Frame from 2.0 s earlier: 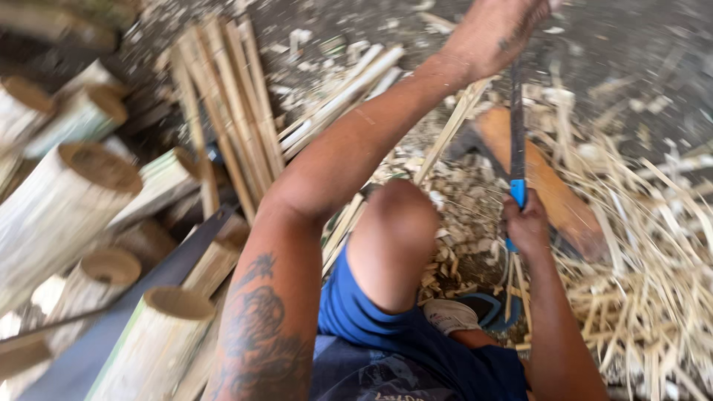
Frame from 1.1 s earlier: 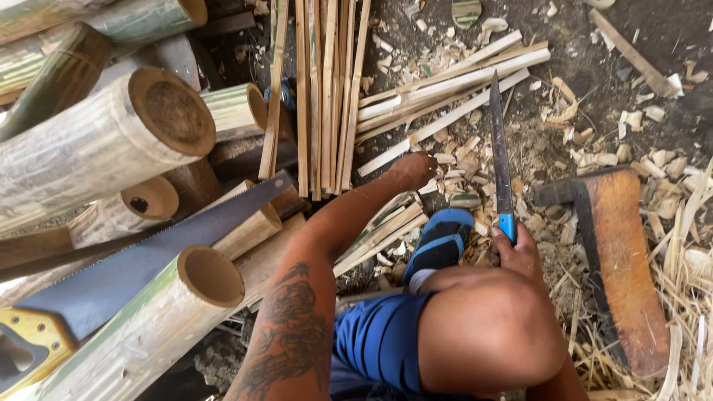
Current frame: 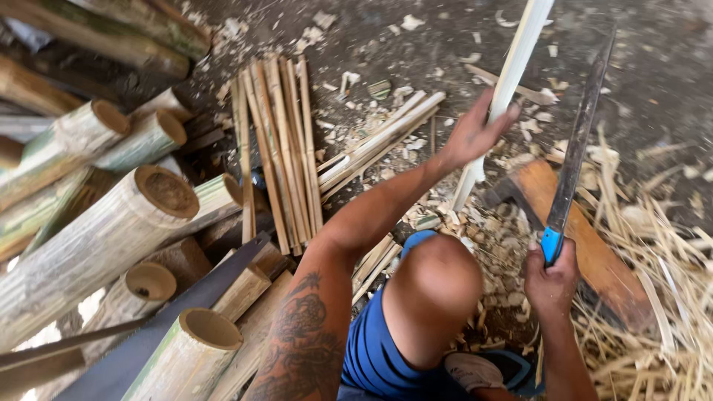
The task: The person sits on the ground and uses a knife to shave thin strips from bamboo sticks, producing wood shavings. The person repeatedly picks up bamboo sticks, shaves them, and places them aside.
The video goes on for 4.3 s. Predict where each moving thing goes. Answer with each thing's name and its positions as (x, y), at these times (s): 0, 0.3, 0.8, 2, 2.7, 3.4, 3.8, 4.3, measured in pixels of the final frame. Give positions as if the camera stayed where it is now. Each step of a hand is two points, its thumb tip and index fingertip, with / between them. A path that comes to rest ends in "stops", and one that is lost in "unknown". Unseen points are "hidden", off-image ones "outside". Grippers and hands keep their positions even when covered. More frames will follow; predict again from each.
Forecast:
long knife with blue handle: (572, 173) (628, 231) (648, 259) (639, 219) (635, 221) (614, 207) (597, 231) (586, 211)
pale split bamboo stick: (504, 95) (622, 144) (684, 225) (697, 243) (699, 228) (689, 214) (675, 206) (661, 187)
left hand: (514, 112)/(507, 101) (712, 77)/outside outside outside (710, 175)/outside (699, 165)/(712, 178) (687, 145)/(707, 156) (662, 127)/(675, 141)
right hand: (535, 242)/(546, 241) (581, 295)/(592, 294) (614, 320)/(623, 313) (603, 294)/(608, 292) (599, 261)/(615, 260) (580, 263)/(586, 261) (583, 263)/(591, 262) (581, 265)/(601, 258)

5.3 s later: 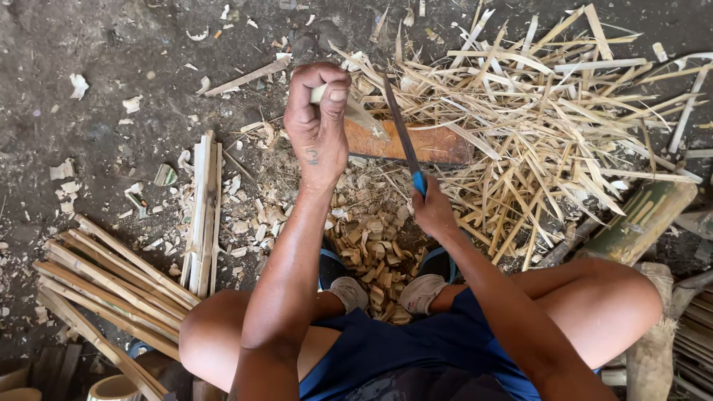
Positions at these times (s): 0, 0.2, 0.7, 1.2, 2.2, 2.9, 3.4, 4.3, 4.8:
long knife with blue handle: (404, 139) (405, 98) (386, 122) (364, 115) (396, 149) (381, 105) (395, 142) (397, 141) (400, 156)
pale split bamboo stick: (353, 111) (358, 113) (355, 108) (345, 109) (330, 107) (325, 56) hidden hidden (344, 106)
left hand: (338, 85)/(340, 77) (347, 84)/(345, 79) (358, 90)/(358, 89) (326, 87)/(327, 85) (281, 83)/(291, 73) (337, 56)/(330, 29) (338, 63)/(330, 30) (341, 49)/(337, 14) (307, 72)/(313, 36)
right hand: (414, 191)/(422, 179) (419, 173)/(426, 147) (399, 165)/(404, 157) (387, 169)/(389, 157) (409, 195)/(417, 187) (409, 173)/(413, 160) (403, 174)/(412, 165) (402, 170)/(412, 160) (410, 198)/(424, 186)

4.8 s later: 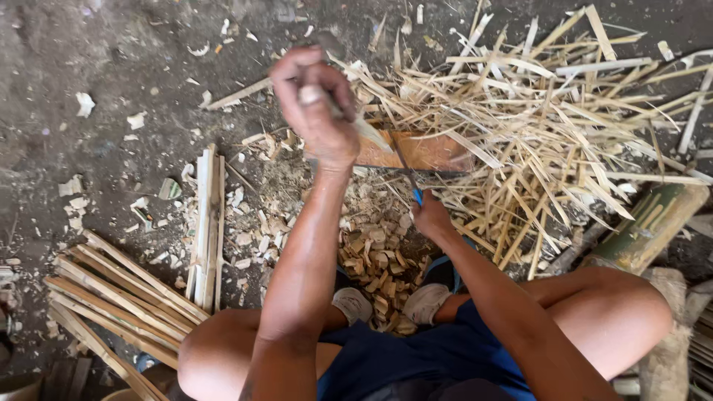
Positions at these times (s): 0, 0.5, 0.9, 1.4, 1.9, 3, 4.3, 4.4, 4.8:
long knife with blue handle: (403, 162) (404, 154) (494, 152) (424, 175) (372, 148) (402, 161) (411, 143) (410, 143) (377, 143)
pale split bamboo stick: (345, 117) (345, 135) (389, 176) (370, 119) (346, 136) (321, 139) (333, 128) (329, 124) (351, 123)
left hand: (308, 84)/(314, 48) (240, 114)/(252, 60) (403, 157)/(395, 146) (375, 102)/(371, 85) (290, 118)/(305, 118) (268, 137)/(285, 139) (273, 117)/(287, 103) (293, 107)/(281, 89) (324, 115)/(314, 98)
right hand: (414, 204)/(427, 191) (417, 189)/(429, 170) (473, 198)/(480, 197) (432, 225)/(438, 215) (394, 203)/(395, 181) (409, 189)/(414, 174) (420, 185)/(434, 171) (420, 187)/(431, 176) (393, 182)/(397, 170)

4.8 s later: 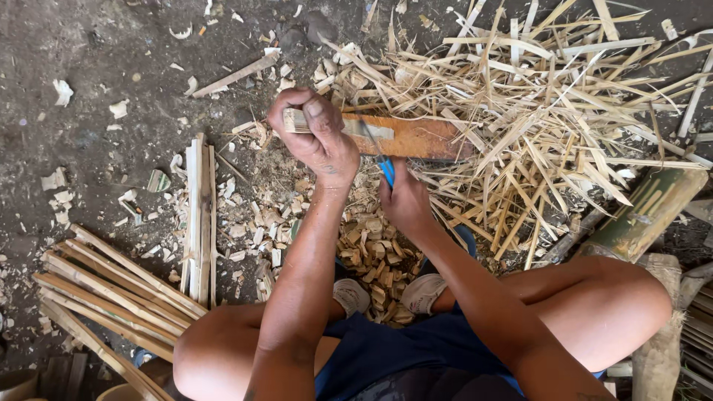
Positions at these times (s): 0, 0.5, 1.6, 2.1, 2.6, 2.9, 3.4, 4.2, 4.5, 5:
long knife with blue handle: (372, 139) (373, 127) (390, 150) (303, 173) (270, 221) (262, 216) (246, 202) (391, 133) (430, 134) (385, 119)
pale split bamboo stick: (343, 126) (307, 93) (288, 100) (233, 296) (301, 335) hidden hidden hidden hidden hidden
pale split bamboo stick: hidden hidden hidden hidden (215, 224) (215, 224) (214, 208) (287, 76) (361, 97) (369, 127)
left hand: (315, 116)/(304, 99) (323, 86)/(296, 56) (277, 45)/(261, 32) (206, 146)/(171, 118) (286, 273)/(289, 271) (221, 238)/(223, 237) (214, 239)/(210, 232) (248, 20)/outside (338, 52)/(343, 42) (335, 104)/(345, 96)
right hand: (389, 178)/(393, 166) (391, 187)/(397, 171) (409, 199)/(414, 198) (343, 212)/(350, 209) (315, 248)/(324, 243) (300, 243)/(307, 242) (285, 236)/(293, 234) (409, 197)/(413, 181) (446, 195)/(451, 171) (414, 183)/(419, 175)

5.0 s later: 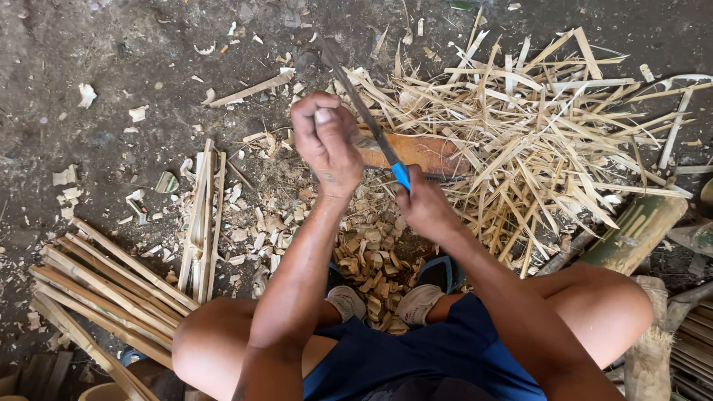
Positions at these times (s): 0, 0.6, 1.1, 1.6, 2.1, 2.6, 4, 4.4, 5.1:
long knife with blue handle: (375, 131) (386, 129) (370, 130) (344, 130) (376, 133) (398, 150) (379, 135) (383, 129) (354, 137)
pale split bamboo stick: (356, 136) (367, 129) (339, 122) (328, 124) (312, 124) (320, 137) (360, 139) (356, 140) (348, 148)
left hand: (324, 113)/(333, 107) (335, 107)/(345, 100) (288, 95)/(299, 88) (279, 101)/(288, 95) (249, 105)/(258, 99) (255, 110)/(270, 105) (346, 133)/(350, 119) (324, 131)/(336, 126) (309, 134)/(322, 129)
right hand: (402, 194)/(407, 186) (405, 175)/(408, 163) (386, 185)/(392, 176) (379, 183)/(386, 164) (385, 183)/(399, 161) (412, 193)/(420, 187) (402, 201)/(405, 189) (391, 184)/(395, 177) (390, 196)/(394, 187)

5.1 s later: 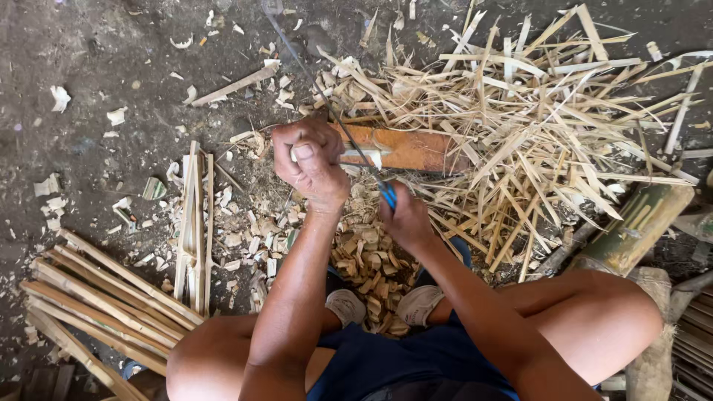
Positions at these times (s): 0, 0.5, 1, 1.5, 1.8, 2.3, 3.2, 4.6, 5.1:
long knife with blue handle: (348, 136) (399, 151) (395, 165) (397, 155) (393, 164) (393, 161) (406, 168) (376, 142) (392, 159)
pale split bamboo stick: (343, 155) (337, 138) (335, 82) (328, 83) (331, 77) (329, 90) (359, 112) (305, 149) (312, 150)
left hand: (301, 144)/(315, 136) (306, 110)/(315, 113) (344, 94)/(345, 57) (344, 81)/(339, 48) (350, 78)/(336, 42) (320, 77)/(338, 64) (376, 132)/(377, 113) (250, 133)/(264, 141) (272, 129)/(275, 114)
right hand: (386, 197)/(391, 186) (412, 200)/(419, 188) (398, 186)/(405, 173) (407, 188)/(412, 176) (392, 174)/(399, 166) (405, 196)/(415, 181) (420, 212)/(427, 208) (388, 193)/(398, 179) (401, 199)/(408, 189)

